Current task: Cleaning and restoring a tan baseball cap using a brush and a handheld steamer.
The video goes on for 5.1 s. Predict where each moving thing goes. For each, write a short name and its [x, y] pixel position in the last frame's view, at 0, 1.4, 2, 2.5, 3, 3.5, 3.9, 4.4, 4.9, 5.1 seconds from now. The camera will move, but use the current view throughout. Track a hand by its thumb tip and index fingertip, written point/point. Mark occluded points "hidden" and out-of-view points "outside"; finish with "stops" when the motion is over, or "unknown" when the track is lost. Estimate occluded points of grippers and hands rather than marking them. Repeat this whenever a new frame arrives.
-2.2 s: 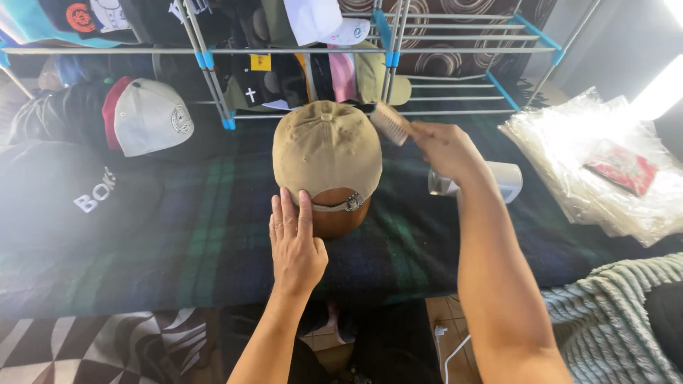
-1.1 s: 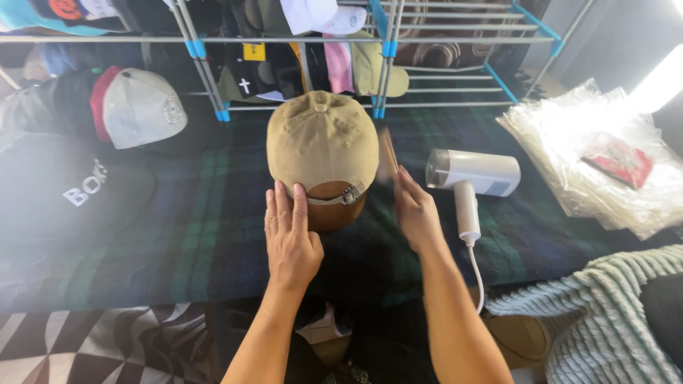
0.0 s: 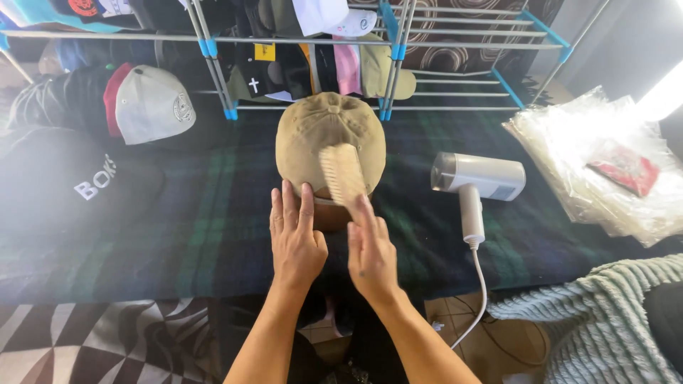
wooden cleaning brush: [348, 190] [393, 163] [395, 161] [307, 219] [333, 204] [398, 82] [401, 79] [393, 131] [335, 140] [299, 76]
left hand: [307, 230]/[307, 186] [310, 228]/[307, 184] [306, 228]/[305, 184] [327, 232]/[333, 194] [330, 245]/[337, 215] [344, 226]/[364, 190] [347, 232]/[363, 192] [346, 234]/[359, 194] [365, 184]/[341, 149] [302, 112]/[285, 94]
right hand: [352, 226]/[362, 194] [399, 161]/[396, 157] [400, 194]/[404, 169] [340, 239]/[321, 229] [354, 228]/[363, 221] [408, 107]/[412, 76] [414, 98]/[418, 84] [402, 145]/[391, 150] [358, 198]/[366, 167] [374, 161]/[368, 140]

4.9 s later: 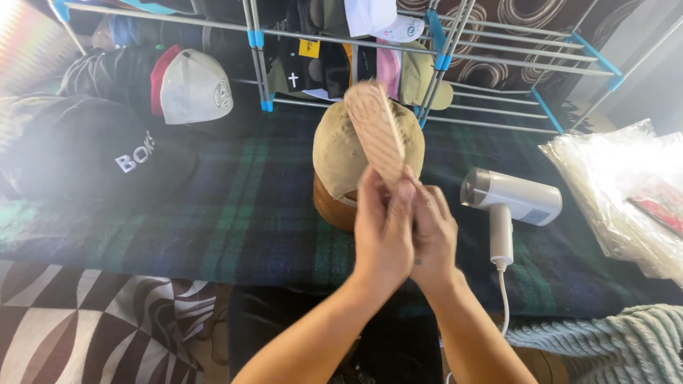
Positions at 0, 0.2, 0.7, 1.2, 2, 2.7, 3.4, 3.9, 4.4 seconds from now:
wooden cleaning brush: [380, 144] [351, 76] [312, 101] [277, 142] [327, 199] [333, 103] [300, 159] [308, 208] [298, 131]
left hand: [407, 192]/[384, 153] [351, 113]/[334, 93] [299, 120]/[288, 115] [273, 160]/[262, 142] [339, 228]/[314, 200] [325, 123]/[324, 101] [308, 187]/[289, 159] [317, 224]/[299, 203] [274, 141]/[281, 149]
right hand: [395, 205]/[407, 175] [415, 169]/[412, 148] [408, 130]/[403, 115] [409, 131]/[404, 116] [413, 128]/[409, 115] [404, 129]/[405, 110] [410, 128]/[409, 112] stops

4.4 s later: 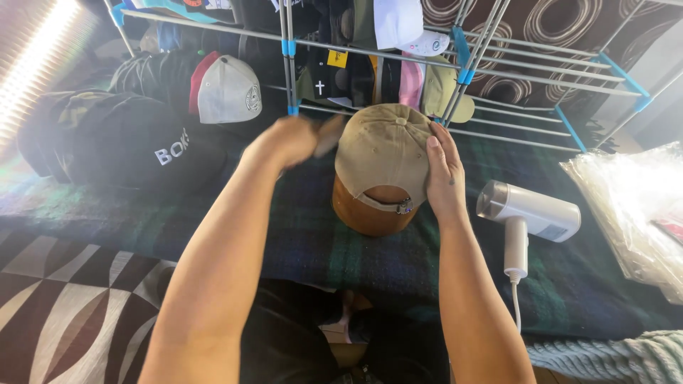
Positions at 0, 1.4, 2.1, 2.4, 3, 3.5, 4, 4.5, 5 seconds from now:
wooden cleaning brush: [323, 137] [338, 184] [308, 161] [390, 143] [437, 120] [407, 176] [422, 177] [392, 228] [445, 231]
left hand: [301, 145]/[306, 153] [354, 213]/[328, 180] [301, 151]/[298, 164] [370, 186]/[371, 150] [381, 236]/[391, 207] [405, 80]/[406, 118] [411, 93]/[409, 115] [413, 115]/[409, 108] [389, 161]/[386, 120]
right hand: [431, 138]/[433, 124] [435, 137]/[436, 123] [433, 139]/[438, 127] [373, 196]/[369, 187] [459, 142]/[453, 124] [433, 196]/[420, 179] [451, 190]/[449, 197] [411, 242]/[397, 228] [461, 248]/[456, 238]

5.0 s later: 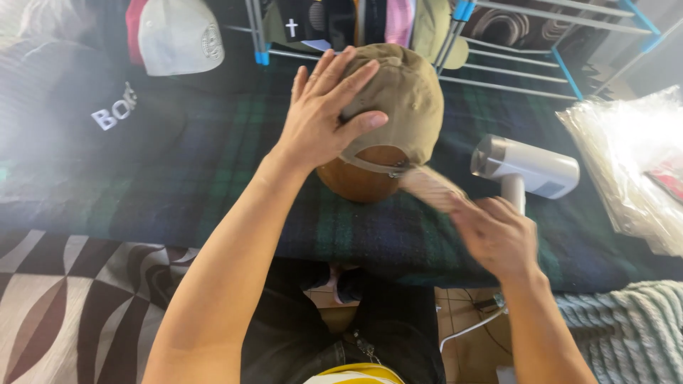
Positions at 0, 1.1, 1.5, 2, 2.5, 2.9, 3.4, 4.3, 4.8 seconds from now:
wooden cleaning brush: [443, 195] [524, 161] [490, 155] [518, 148] [516, 88] [466, 140] [477, 153] stops
left hand: [379, 116]/[375, 65] [377, 118]/[366, 56] [367, 164]/[329, 121] [374, 169]/[331, 125] [376, 167]/[338, 122] [354, 152]/[324, 116] [329, 29]/[343, 37] [340, 111]/[322, 79] [376, 163]/[319, 93]
right hand: [457, 211]/[453, 201] [500, 187]/[507, 163] [438, 186]/[454, 160] [474, 173]/[478, 158] [481, 101]/[471, 90] [452, 150]/[454, 149] [460, 106]/[459, 93] [455, 98]/[435, 77] [392, 160]/[450, 90]

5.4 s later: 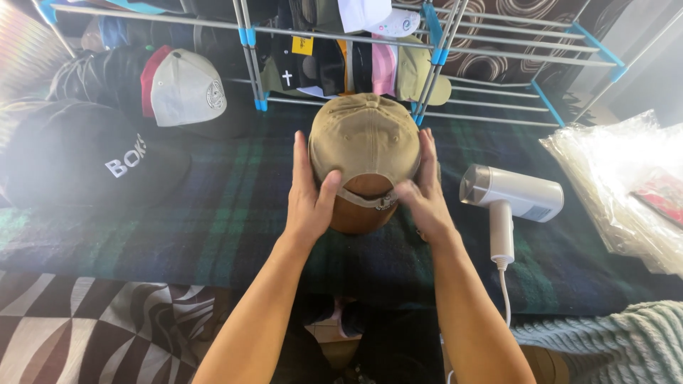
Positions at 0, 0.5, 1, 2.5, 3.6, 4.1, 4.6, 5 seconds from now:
white handheld steamer: [508, 199] [508, 199] [508, 199] [288, 56] [258, 88] [258, 152] [245, 177] [289, 73]
left hand: [339, 175]/[297, 135] [349, 190]/[309, 146] [292, 204]/[250, 171] [279, 78]/[255, 70] [255, 111]/[249, 117] [261, 174]/[261, 183] [249, 200]/[241, 210] [278, 105]/[267, 113]
right hand: [394, 187]/[425, 133] [397, 181]/[428, 135] [502, 208]/[530, 209] [395, 107]/[393, 98] [400, 109]/[393, 103] [403, 110]/[398, 101] stops

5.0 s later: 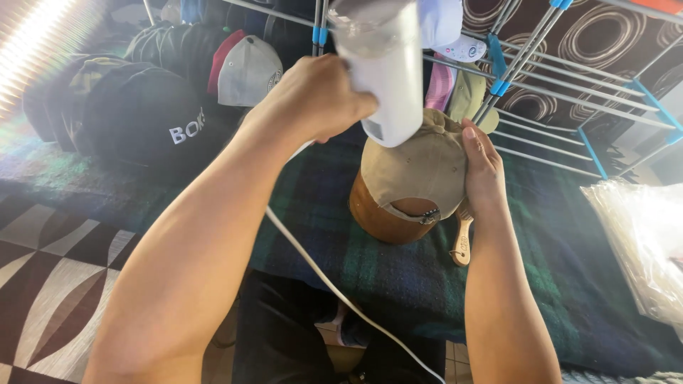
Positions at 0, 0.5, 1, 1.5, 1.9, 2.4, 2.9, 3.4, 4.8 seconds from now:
white handheld steamer: [374, 77] [375, 73] [304, 161] [420, 98] [394, 123] [342, 207] [320, 208] [308, 205] [356, 110]
left hand: [364, 104]/[347, 110] [350, 89]/[338, 63] [309, 184]/[300, 193] [399, 130]/[385, 129] [390, 175]/[367, 148] [353, 231]/[355, 225] [354, 229]/[355, 251] [331, 219]/[319, 232] [383, 168]/[344, 164]

